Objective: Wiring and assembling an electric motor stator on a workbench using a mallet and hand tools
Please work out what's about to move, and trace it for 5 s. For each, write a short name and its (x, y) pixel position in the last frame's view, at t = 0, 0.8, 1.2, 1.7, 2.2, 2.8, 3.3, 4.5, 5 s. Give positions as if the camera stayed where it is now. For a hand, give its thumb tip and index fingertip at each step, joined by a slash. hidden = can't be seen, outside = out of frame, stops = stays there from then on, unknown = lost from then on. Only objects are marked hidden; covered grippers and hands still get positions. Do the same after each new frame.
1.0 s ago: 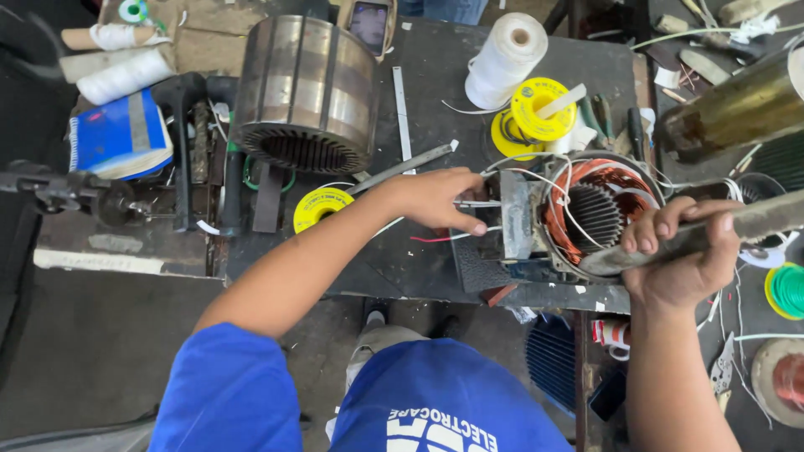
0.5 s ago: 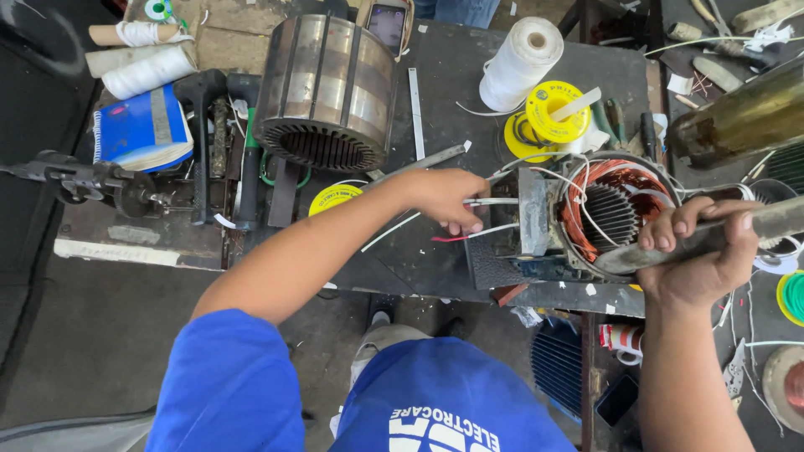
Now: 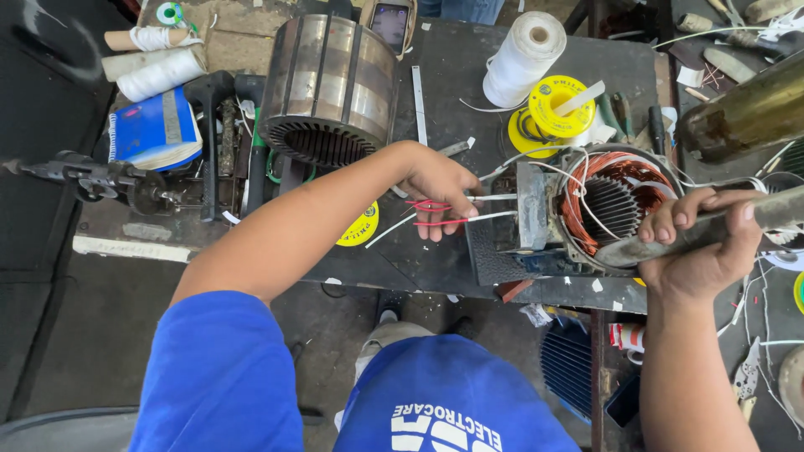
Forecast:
off-white mallet stick: (706, 230) outside (712, 232) (759, 231) stops
long white-sleeved lead wire with red tip: (585, 207) (585, 207) (604, 200) (610, 187) (666, 201) (615, 239) (519, 205) (604, 288) (734, 322)
bunch of short red and white lead wires: (462, 210) hidden hidden (478, 191) stops
left hand: (474, 219)/(474, 218) (536, 182)/(555, 165) (585, 171)/(589, 158) (581, 149)/(601, 132) (645, 206)/(654, 190) (572, 276)/(608, 238) (452, 198)/(467, 173) (671, 312)/(680, 312) (677, 244)/(693, 233)
right hand: (745, 208)/(711, 210) (772, 234)/outside (707, 232)/(709, 217) (633, 230)/(619, 221) (690, 264)/(686, 262) (700, 242)/(682, 229) (644, 248)/(634, 243) (607, 247)/(594, 235) (614, 255)/(614, 256)

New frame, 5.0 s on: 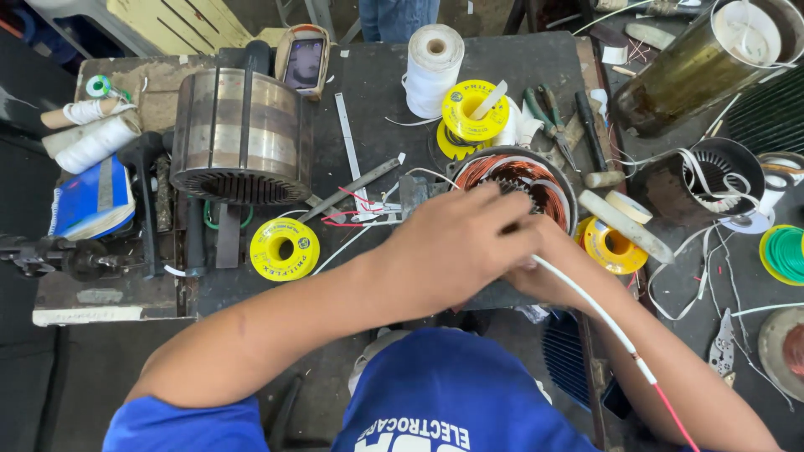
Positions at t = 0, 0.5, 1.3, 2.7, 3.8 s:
long white-sleeved lead wire with red tip: (603, 314) (600, 313) (634, 312) (479, 195) (570, 199)
left hand: (516, 247)/(525, 233) (539, 253)/(542, 246) (470, 245)/(477, 218) (484, 257)/(474, 259) (474, 251)/(484, 254)
right hand: (507, 256)/(507, 258) (494, 277)/(522, 243) (567, 287)/(560, 258) (494, 221)/(484, 192) (585, 270)/(577, 226)

